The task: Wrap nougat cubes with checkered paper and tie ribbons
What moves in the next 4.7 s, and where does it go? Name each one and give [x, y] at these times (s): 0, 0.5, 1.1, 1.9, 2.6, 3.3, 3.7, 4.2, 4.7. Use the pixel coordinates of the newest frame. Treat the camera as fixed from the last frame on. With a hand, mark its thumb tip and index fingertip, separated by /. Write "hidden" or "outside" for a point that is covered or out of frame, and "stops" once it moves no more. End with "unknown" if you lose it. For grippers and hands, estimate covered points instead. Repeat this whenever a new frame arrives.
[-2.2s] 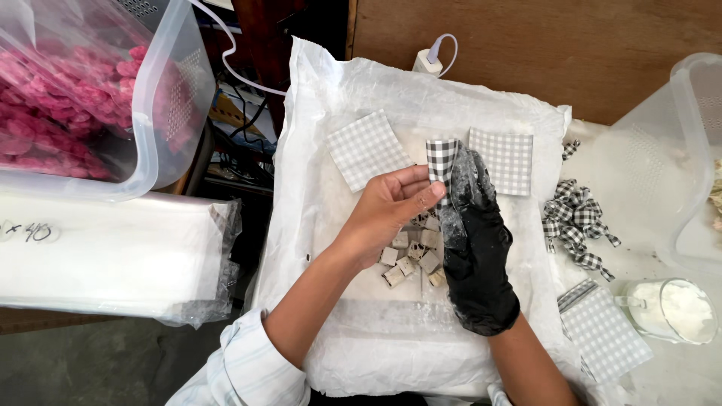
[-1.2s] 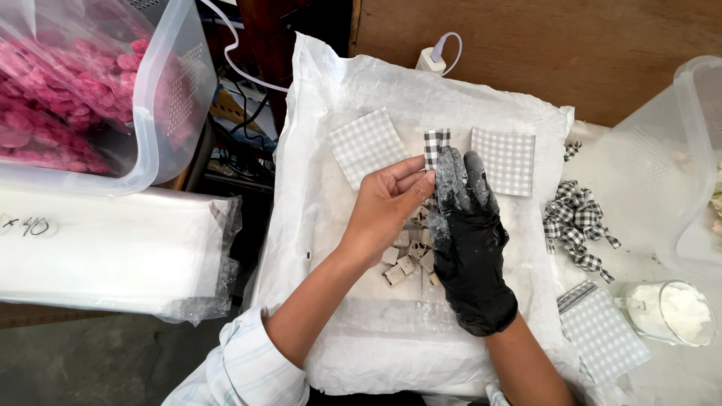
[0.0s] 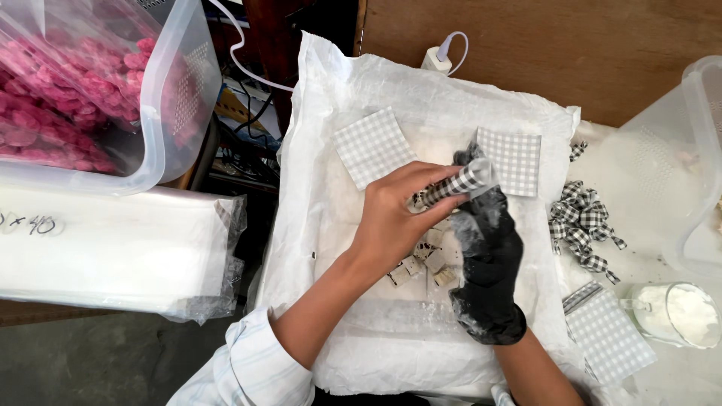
black-and-white checkered nougat wrapper: [453, 186] [464, 191] [462, 204] [430, 189] [457, 191] [445, 193] [448, 187] stops
left hand: [462, 199]/[459, 166] [445, 185]/[452, 181] [460, 221]/[457, 191] [428, 168]/[442, 174] [454, 209]/[450, 173] [437, 201]/[441, 188] [438, 189]/[445, 186] [440, 188]/[448, 183] [427, 179]/[437, 181]
right hand: [454, 212]/[455, 191] [478, 190]/[474, 173] [493, 177]/[486, 162] [435, 211]/[461, 179] [455, 200]/[469, 192] [453, 201]/[465, 187] [465, 198]/[478, 186] [472, 193]/[481, 186] [459, 194]/[466, 194]

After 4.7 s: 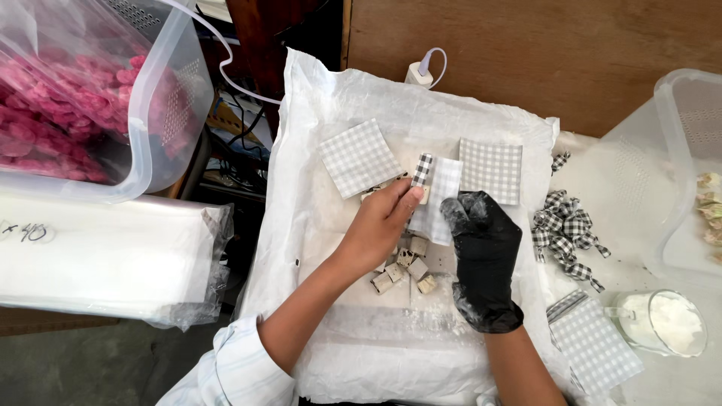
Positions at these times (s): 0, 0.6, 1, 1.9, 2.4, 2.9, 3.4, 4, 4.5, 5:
black-and-white checkered nougat wrapper: [434, 197] [428, 197] [421, 188] [429, 196] [431, 193] [429, 195] [419, 187] [421, 185] [434, 202] [434, 193]
left hand: [411, 188]/[422, 190] [411, 185]/[416, 177] [413, 182]/[420, 165] [413, 180]/[428, 170] [424, 188]/[427, 179] [442, 203]/[437, 196] [430, 180]/[421, 183] [434, 205]/[426, 196] [448, 219]/[446, 178] [421, 203]/[429, 165]
right hand: [443, 202]/[450, 202] [429, 213]/[446, 203] [425, 205]/[434, 191] [438, 196]/[449, 180] [436, 215]/[455, 184] [426, 201]/[441, 191] [455, 201]/[468, 184] [430, 200]/[449, 190] [450, 213]/[468, 187] [443, 211]/[465, 163]

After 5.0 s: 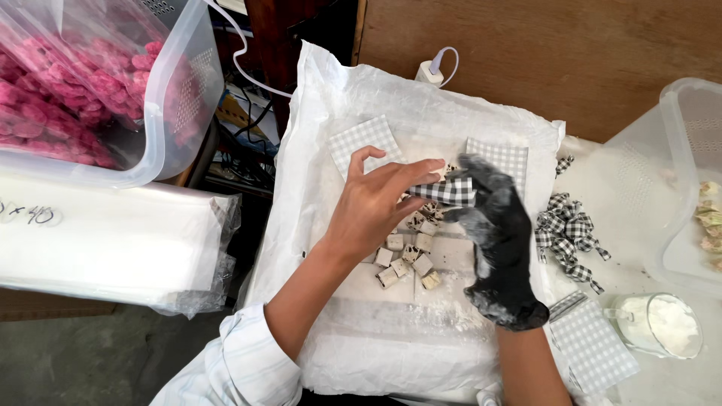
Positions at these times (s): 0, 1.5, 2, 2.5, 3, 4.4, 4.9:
black-and-white checkered nougat wrapper: [442, 192] [435, 193] [429, 188] [423, 191] stops
left hand: [429, 201]/[439, 164] [439, 206]/[430, 187] [434, 194]/[439, 177] [437, 197]/[444, 180] [445, 205]/[449, 181] [449, 220]/[446, 197] [446, 213]/[444, 194]
right hand: [451, 209]/[474, 163] [431, 212]/[467, 171] [454, 195]/[476, 172] [467, 198]/[484, 174] [462, 197]/[468, 180] [458, 208]/[466, 183] [463, 200]/[466, 183]

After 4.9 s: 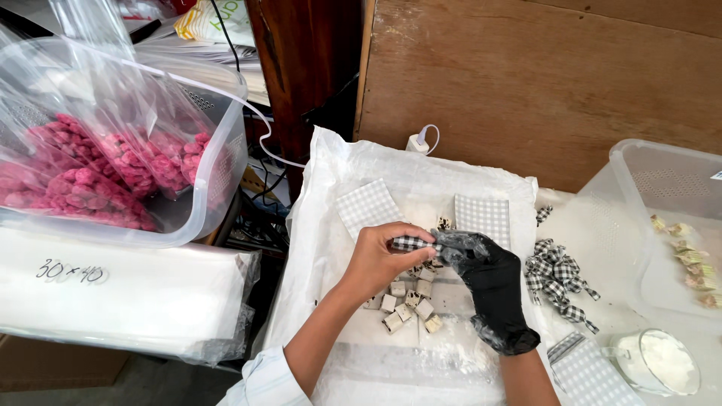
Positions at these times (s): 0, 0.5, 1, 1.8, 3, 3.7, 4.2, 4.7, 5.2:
right hand: [451, 245]/[452, 231] [437, 254]/[450, 226] [452, 252]/[458, 236] [446, 245]/[446, 234] [434, 257]/[449, 238] [440, 263]/[443, 249] [437, 260]/[440, 253] [438, 262]/[443, 243] [450, 268]/[449, 259]

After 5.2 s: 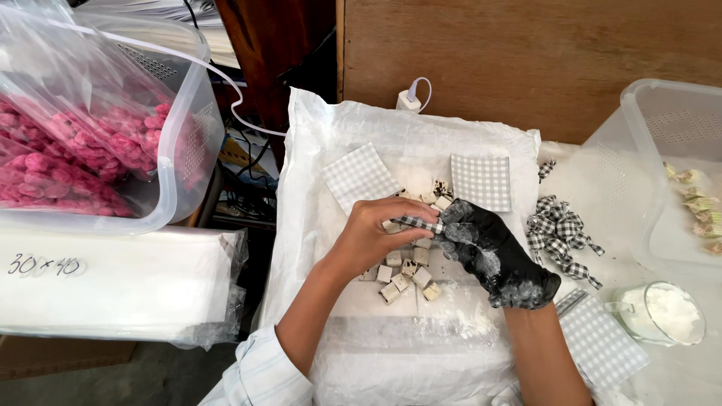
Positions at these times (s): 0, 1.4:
left hand: [431, 236]/[437, 220] [427, 231]/[424, 206]
right hand: [448, 233]/[446, 224] [441, 229]/[446, 202]

